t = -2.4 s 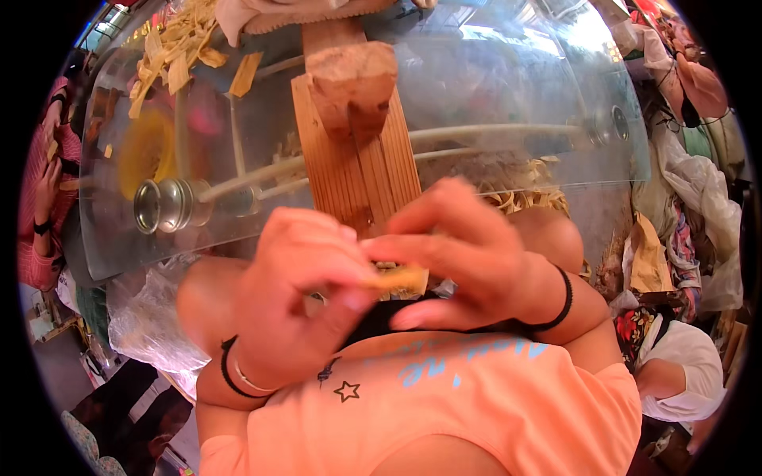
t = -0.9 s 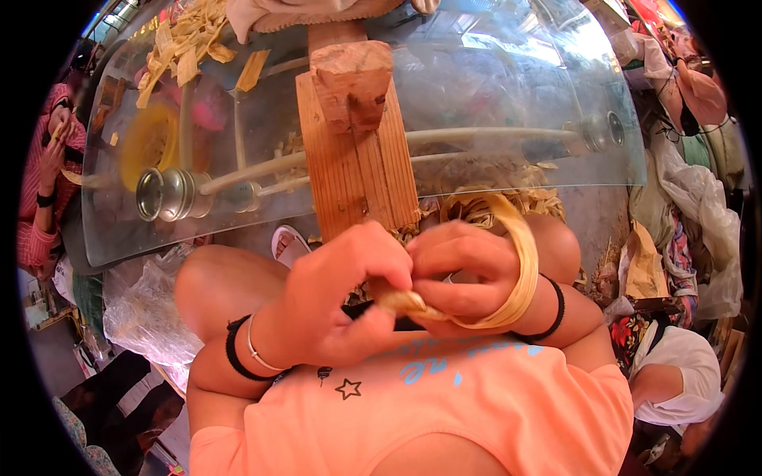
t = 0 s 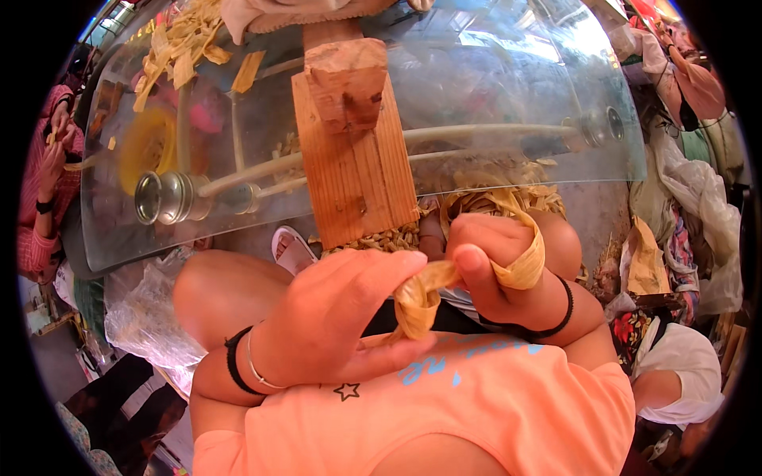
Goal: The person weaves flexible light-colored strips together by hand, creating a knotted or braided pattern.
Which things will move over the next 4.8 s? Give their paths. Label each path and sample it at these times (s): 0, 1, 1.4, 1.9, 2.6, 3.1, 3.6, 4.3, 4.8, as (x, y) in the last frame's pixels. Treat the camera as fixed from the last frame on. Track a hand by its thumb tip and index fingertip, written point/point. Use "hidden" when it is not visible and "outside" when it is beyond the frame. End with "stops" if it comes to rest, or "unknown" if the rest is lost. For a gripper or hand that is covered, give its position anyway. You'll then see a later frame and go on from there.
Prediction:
long pale yellow flexible strip: (431, 283) (448, 284) (412, 303) (350, 176) (493, 292) (416, 358) (444, 260) (487, 264) (484, 262)
left hand: (406, 326)/(420, 256) (402, 302)/(424, 293) (403, 341)/(390, 281) (326, 195)/(313, 188) (443, 343)/(451, 248) (440, 323)/(452, 288) (431, 327)/(400, 335) (390, 299)/(402, 268) (402, 315)/(387, 303)
right hand: (447, 254)/(460, 269) (523, 186)/(514, 257) (438, 350)/(450, 338) (373, 174)/(378, 148) (429, 303)/(403, 302) (423, 366)/(441, 362) (422, 321)/(412, 317) (424, 271)/(416, 259) (416, 283)/(409, 260)

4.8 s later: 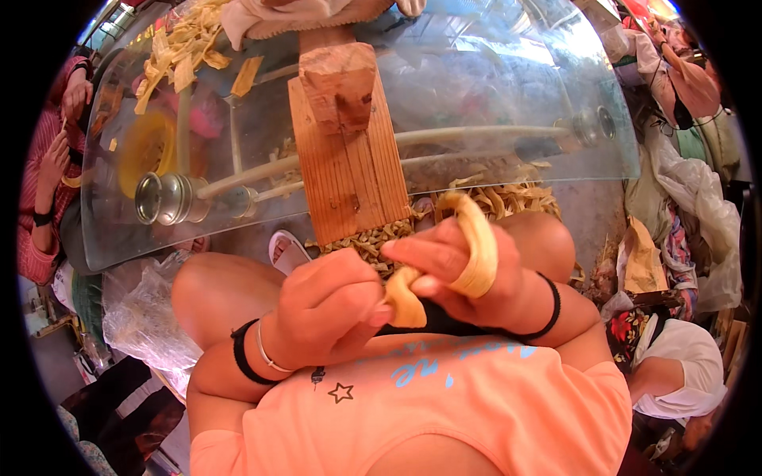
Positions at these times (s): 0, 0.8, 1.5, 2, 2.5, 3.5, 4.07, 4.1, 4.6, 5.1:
long pale yellow flexible strip: (474, 256) (487, 233) (408, 306) (392, 323) (369, 238) (410, 309) (507, 282) (513, 283) (484, 212) (443, 300)
left hand: (394, 309)/(379, 297) (405, 282)/(415, 254) (379, 316)/(360, 286) (368, 330)/(357, 244) (360, 252)/(346, 224) (408, 326)/(391, 315) (322, 335)/(316, 290) (305, 332)/(296, 284) (432, 365)/(449, 326) (441, 309)/(445, 269)
right hand: (407, 278)/(399, 255) (439, 248)/(419, 256) (428, 261)/(441, 296) (417, 329)/(448, 333) (394, 240)/(394, 212) (374, 306)/(369, 278) (710, 203)/(704, 222) (713, 207)/(706, 224) (531, 252)/(507, 320) (433, 332)/(468, 347)

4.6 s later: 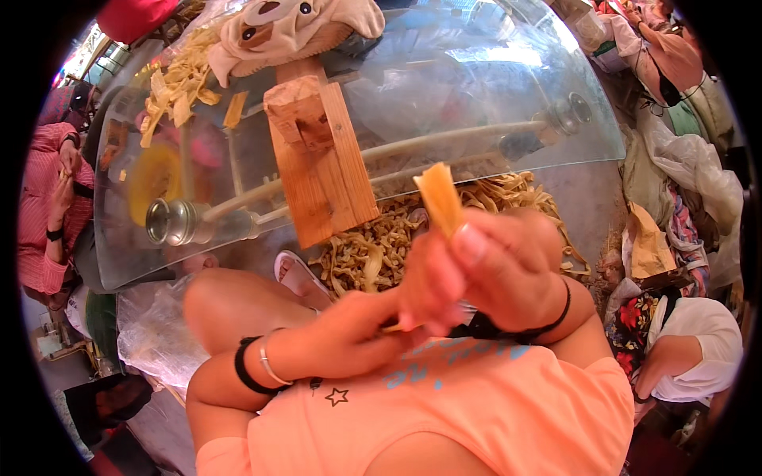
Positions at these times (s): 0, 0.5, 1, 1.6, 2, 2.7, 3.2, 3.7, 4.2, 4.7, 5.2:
long pale yellow flexible strip: (441, 202) (414, 287) (432, 233) (446, 241) (464, 246) (408, 245) (393, 284) (385, 284) (354, 266) (376, 291) (371, 291)
left hand: (415, 354)/(430, 316) (411, 294)/(408, 255) (407, 290)/(380, 285) (375, 299)/(374, 261) (389, 266)/(374, 243) (382, 276)/(367, 233) (364, 293)/(391, 259) (339, 291)/(347, 280) (305, 305)/(312, 276) (376, 320)/(370, 249) (334, 272)/(338, 242)
right hand: (464, 223)/(461, 293) (406, 317)/(449, 334) (407, 267)/(401, 269) (407, 299)/(402, 279) (402, 252)/(403, 233) (410, 245)/(401, 248) (402, 295)/(413, 301) (413, 282)/(444, 295) (404, 288)/(414, 288) (374, 313)/(390, 290) (393, 307)/(419, 305)

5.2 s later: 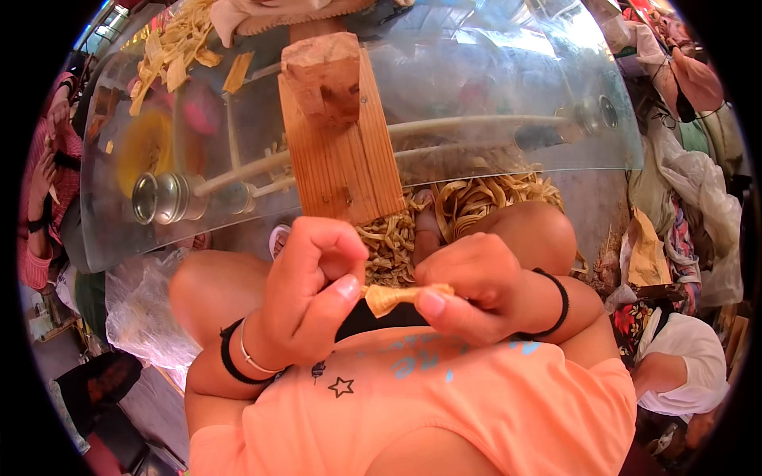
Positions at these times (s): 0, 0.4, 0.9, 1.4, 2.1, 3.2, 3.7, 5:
long pale yellow flexible strip: (393, 297) (371, 211) (328, 170) (423, 286) (439, 257) (493, 262) (445, 249) (399, 283)
left hand: (350, 275)/(356, 237) (338, 227)/(323, 201) (318, 180)/(307, 176) (413, 298)/(392, 208) (432, 309)/(405, 277) (406, 267)/(408, 245) (395, 305)/(371, 247) (367, 307)/(346, 259)
right hand: (417, 318)/(443, 313) (404, 207)/(402, 186) (383, 170)/(392, 154) (368, 279)/(357, 255) (437, 306)/(463, 327) (414, 272)/(430, 252) (472, 214)/(457, 254) (434, 240)/(440, 274)

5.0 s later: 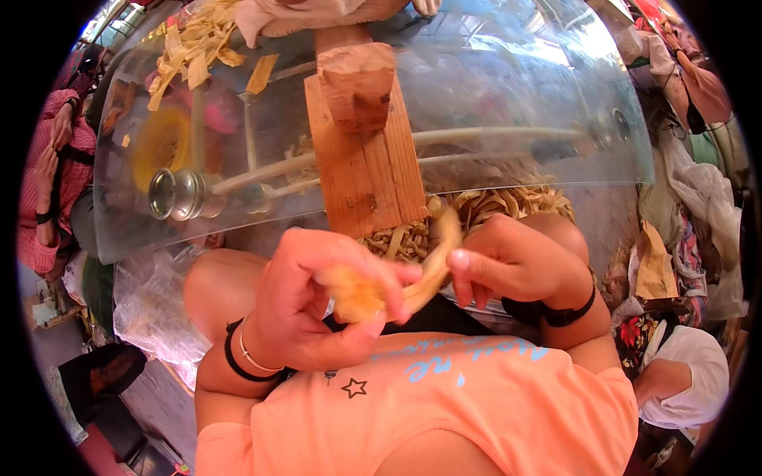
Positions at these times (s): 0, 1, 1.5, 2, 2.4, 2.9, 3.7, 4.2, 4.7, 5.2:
long pale yellow flexible strip: (419, 289) (368, 198) (440, 284) (449, 258) (523, 246) (539, 303) (444, 273) (504, 212) (394, 258) (366, 183)
left hand: (388, 312)/(372, 265) (332, 222)/(316, 185) (410, 294)/(383, 176) (441, 334)/(428, 279) (421, 321)/(410, 314) (423, 316)/(425, 285) (424, 313)/(414, 263) (409, 315)/(426, 312) (390, 309)/(369, 204) (333, 197)/(315, 197)
right hand: (453, 249)/(456, 282) (413, 236)/(402, 187) (574, 205)/(541, 193) (434, 302)/(439, 329) (459, 316)/(453, 304) (442, 280)/(448, 266) (457, 263)/(456, 261) (498, 210)/(496, 286) (435, 346)/(430, 312) (398, 168)/(422, 131)

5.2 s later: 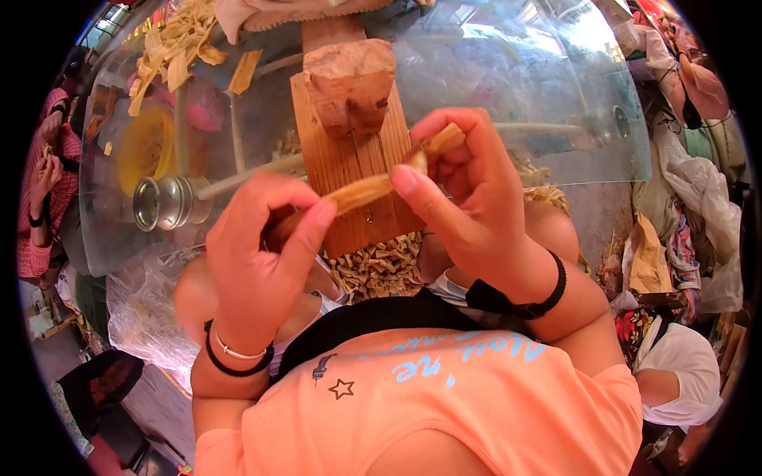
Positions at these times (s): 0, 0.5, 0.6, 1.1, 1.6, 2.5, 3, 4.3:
long pale yellow flexible strip: (360, 193) (386, 237) (423, 254) (418, 325) (468, 261) (492, 332) (508, 329) (520, 305)
left hand: (324, 208)/(305, 209) (352, 257)/(336, 236) (390, 273)/(361, 241) (427, 304)/(413, 270) (422, 306)/(431, 296) (389, 286)/(399, 274) (389, 284)/(398, 276) (409, 325)/(414, 301)
right hand: (394, 178)/(420, 135) (412, 263)/(395, 201) (398, 288)/(375, 234) (422, 357)/(447, 330) (434, 284)/(426, 318) (406, 292)/(424, 281) (408, 266)/(407, 254) (408, 313)/(430, 298)

